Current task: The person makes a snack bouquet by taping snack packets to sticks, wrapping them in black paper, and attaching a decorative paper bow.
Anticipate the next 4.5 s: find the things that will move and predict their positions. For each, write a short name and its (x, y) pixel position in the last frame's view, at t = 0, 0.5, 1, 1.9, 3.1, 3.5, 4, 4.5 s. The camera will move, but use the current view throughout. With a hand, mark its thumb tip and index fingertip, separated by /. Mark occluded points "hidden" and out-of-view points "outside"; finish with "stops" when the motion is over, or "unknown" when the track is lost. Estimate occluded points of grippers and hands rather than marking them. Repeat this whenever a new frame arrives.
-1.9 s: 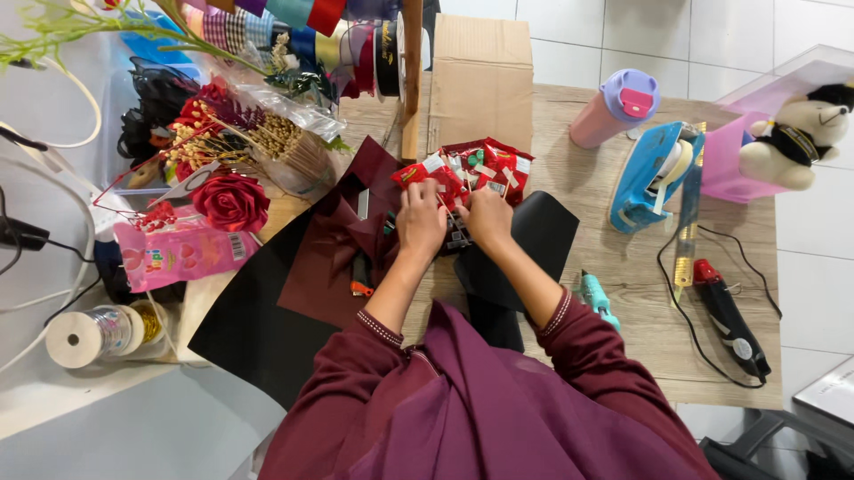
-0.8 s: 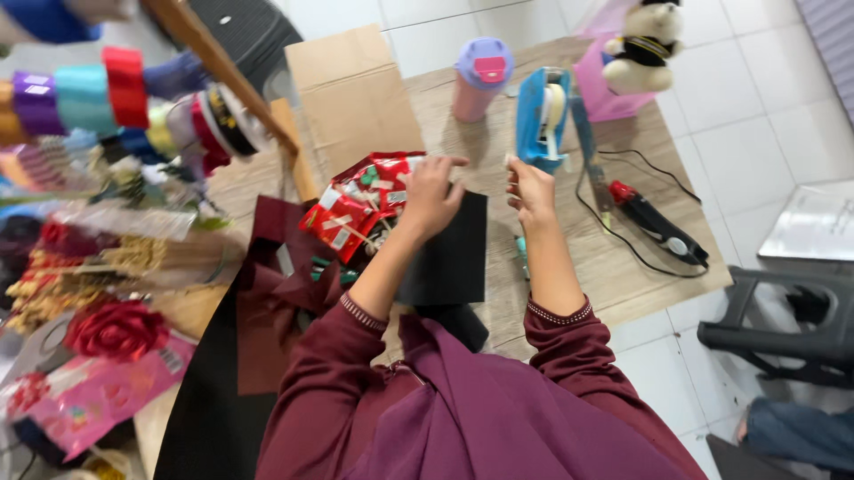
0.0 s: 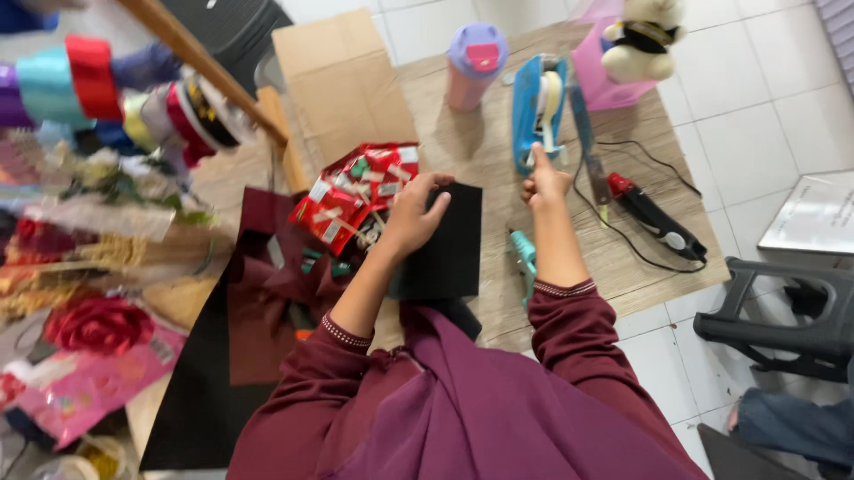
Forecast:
snack bouquet wrapped in black paper: (398, 233) (402, 233) (408, 177) (412, 224) (392, 199) (394, 195) (373, 196) (360, 197)
red Pillows snack packet on a stick: (331, 215) (328, 215) (366, 196) (441, 157) (460, 123) (468, 120) (591, 65) (533, 117)
left hand: (446, 197)/(451, 181) (378, 272)/(376, 273) (407, 269)/(401, 237) (425, 270)/(400, 246) (406, 252)/(394, 233) (403, 252)/(392, 230) (396, 257)/(359, 229) (396, 260)/(351, 244)
right hand: (532, 142)/(534, 166) (380, 313)/(390, 252) (401, 248)/(425, 186) (444, 230)/(458, 224) (443, 133)/(451, 132) (444, 136)/(453, 123) (572, 67)/(587, 58) (499, 126)/(564, 116)

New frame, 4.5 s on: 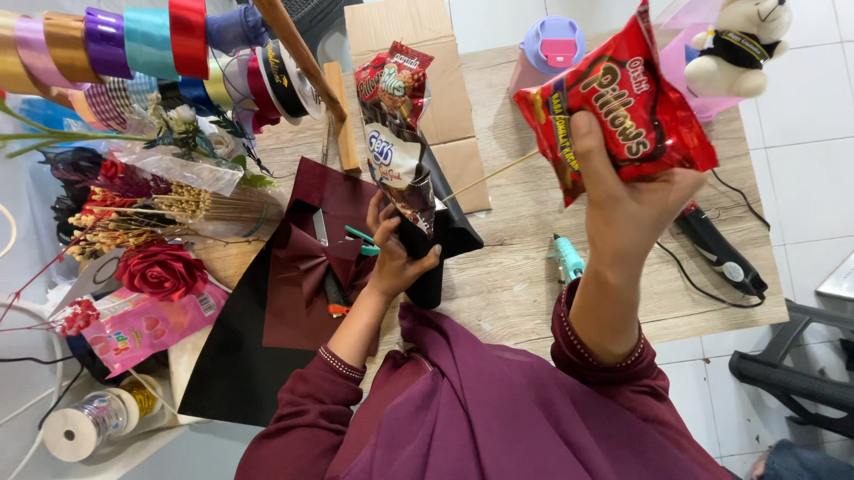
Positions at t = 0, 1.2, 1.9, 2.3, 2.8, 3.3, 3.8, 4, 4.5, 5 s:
snack bouquet wrapped in black paper: (407, 180) (421, 178) (441, 178) (439, 176) (437, 176) (434, 177) (436, 177) (432, 176) (438, 176) (440, 178)
red Pillows snack packet on a stick: (617, 115) (590, 96) (542, 111) (536, 115) (536, 116) (532, 121) (527, 125) (528, 120) stops
left hand: (439, 247)/(398, 224) (443, 235)/(420, 221) (444, 228)/(448, 215) (439, 226)/(444, 212) (438, 226)/(445, 205) (438, 227)/(438, 199) (438, 227)/(437, 198) (436, 225)/(433, 197) (438, 226)/(438, 198) (440, 226)/(442, 199)
right hand: (583, 119)/(654, 116) (563, 95)/(590, 90) (519, 118)/(530, 116) (513, 125)/(522, 119) (514, 126)/(520, 120) (512, 124)/(518, 121) (506, 134)/(512, 127) (507, 129)/(516, 120) (517, 128)/(510, 125) (522, 126)/(514, 123)

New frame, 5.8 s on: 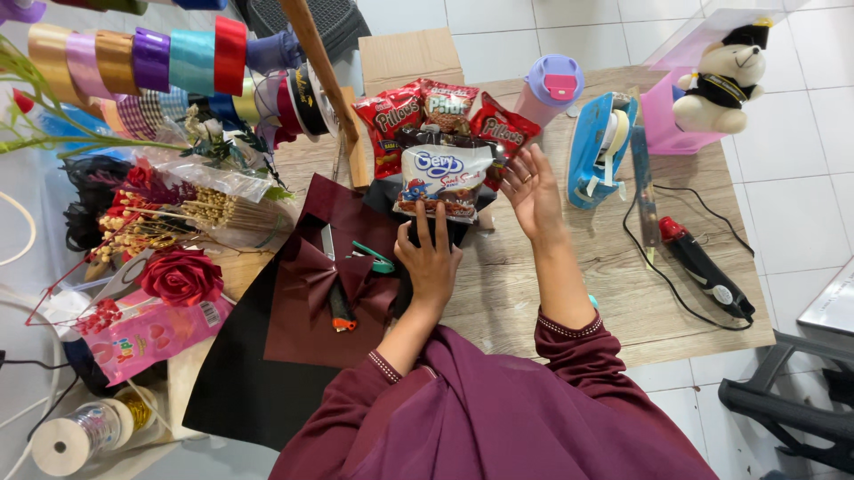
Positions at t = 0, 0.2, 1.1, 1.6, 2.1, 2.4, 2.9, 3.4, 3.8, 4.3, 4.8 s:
snack bouquet wrapped in black paper: (438, 193) (429, 203) (428, 211) (477, 139) (472, 181) (458, 202) stops
red Pillows snack packet on a stick: (503, 133) (474, 149) (470, 165) (492, 53) (414, 122) (406, 150) stops
small strip of tape: hidden hidden hidden hidden hidden hidden hidden hidden (608, 182) (465, 163) (455, 155)
left hand: (446, 242)/(440, 205) (454, 260)/(431, 211) (448, 260)/(429, 210) (492, 202)/(435, 135) (459, 245)/(447, 222) (440, 275)/(428, 246) (466, 214)/(475, 186) (591, 190)/(593, 168) (598, 182)/(584, 164) (464, 164)/(449, 160) (417, 196)/(419, 175)
right hand: (535, 148)/(518, 150) (511, 167)/(502, 171) (483, 225)/(481, 224) (469, 261)/(483, 199) (450, 260)/(478, 236) (428, 300)/(448, 268) (539, 210)/(540, 216) (626, 181)/(629, 176) (611, 188)/(601, 200) (471, 164)/(474, 171) (456, 158)/(461, 165)

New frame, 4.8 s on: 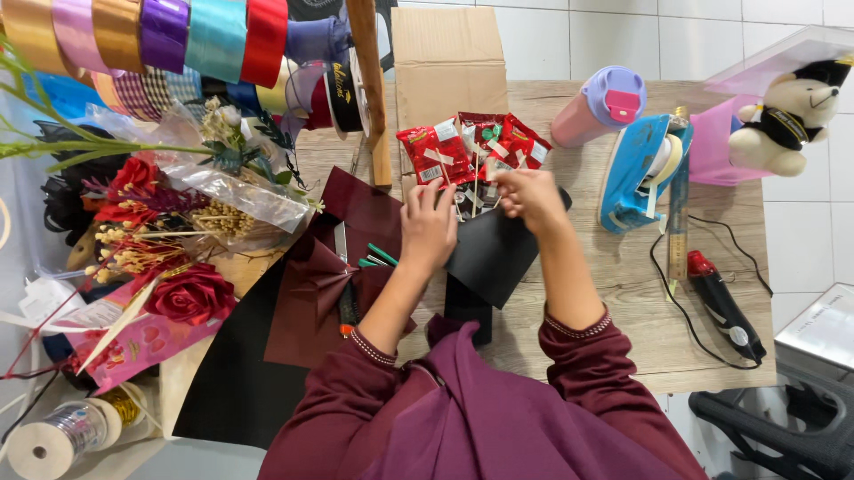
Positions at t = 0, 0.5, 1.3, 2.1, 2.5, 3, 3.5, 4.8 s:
small strip of tape: (494, 168) (461, 179) hidden hidden hidden hidden hidden hidden
small strip of tape: hidden hidden hidden hidden (651, 210) (600, 134) (447, 84) (455, 75)
left hand: (450, 211)/(455, 189) (460, 217)/(450, 185) (459, 220)/(452, 183) (553, 241)/(563, 201) (620, 251)/(648, 221) (504, 150)/(517, 130) (442, 121)/(440, 133) (452, 130)/(449, 123)
right hand: (495, 172)/(498, 180) (463, 180)/(466, 189) (458, 180)/(460, 193) (692, 195)/(688, 203) (664, 223)/(653, 231) (606, 163)/(606, 143) (462, 132)/(455, 92) (458, 124)/(458, 86)

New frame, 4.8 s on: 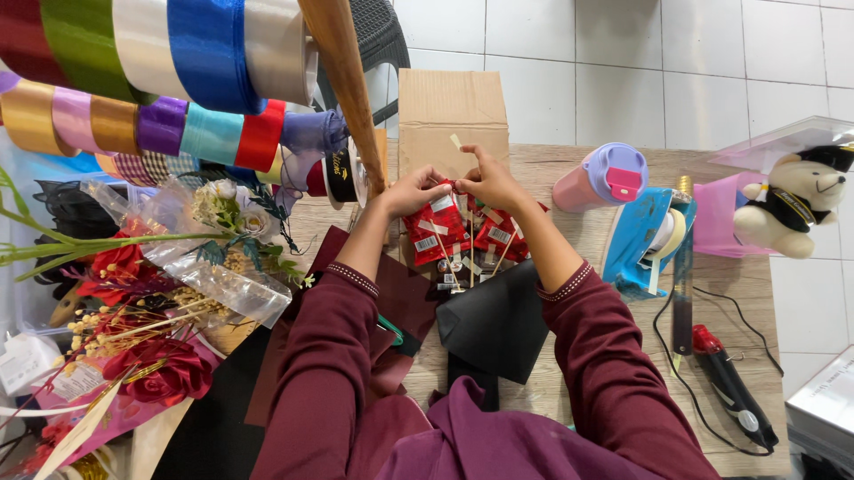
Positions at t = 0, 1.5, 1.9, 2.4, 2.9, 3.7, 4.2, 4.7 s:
snack bouquet wrapped in black paper: (474, 280) (474, 279) (476, 279) (477, 278) (484, 289) (483, 300) (475, 285) (468, 262)
red Pillows snack packet on a stick: (435, 227) (433, 231) (435, 231) (435, 232) (422, 255) (422, 255) (422, 255) (394, 233)
small strip of tape: (456, 141) (453, 198) (454, 200) hidden hidden hidden hidden hidden
left hand: (450, 196)/(448, 187) (445, 194)/(459, 193) (447, 195)/(462, 192) (449, 204)/(462, 189) (433, 200)/(440, 178) (482, 355)/(489, 338) (415, 237)/(410, 248) (466, 338)/(441, 323)
right hand: (457, 189)/(458, 151) (457, 210)/(464, 209) (453, 214)/(465, 209) (458, 217)/(470, 203) (537, 283)/(560, 280) (546, 283)/(579, 267) (612, 242)/(572, 221) (455, 373)/(491, 321)

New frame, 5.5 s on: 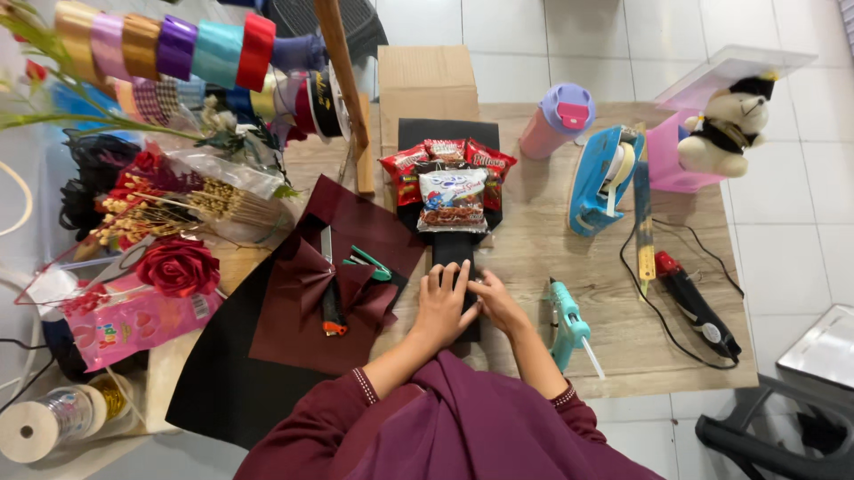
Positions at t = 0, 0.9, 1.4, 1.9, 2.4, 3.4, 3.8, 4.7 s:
left hand: (478, 304)/(467, 264) (417, 240)/(415, 218) (457, 164)/(461, 158) (466, 135)/(481, 101) (517, 365)/(530, 346) (406, 259)/(411, 225) (406, 226)/(408, 203) (389, 319)/(395, 301)
right hand: (468, 282)/(469, 271) (429, 244)/(437, 200) (423, 241)/(451, 192) (428, 229)/(482, 185) (463, 277)/(454, 252) (427, 293)/(461, 246) (435, 268)/(483, 230) (428, 305)/(463, 263)

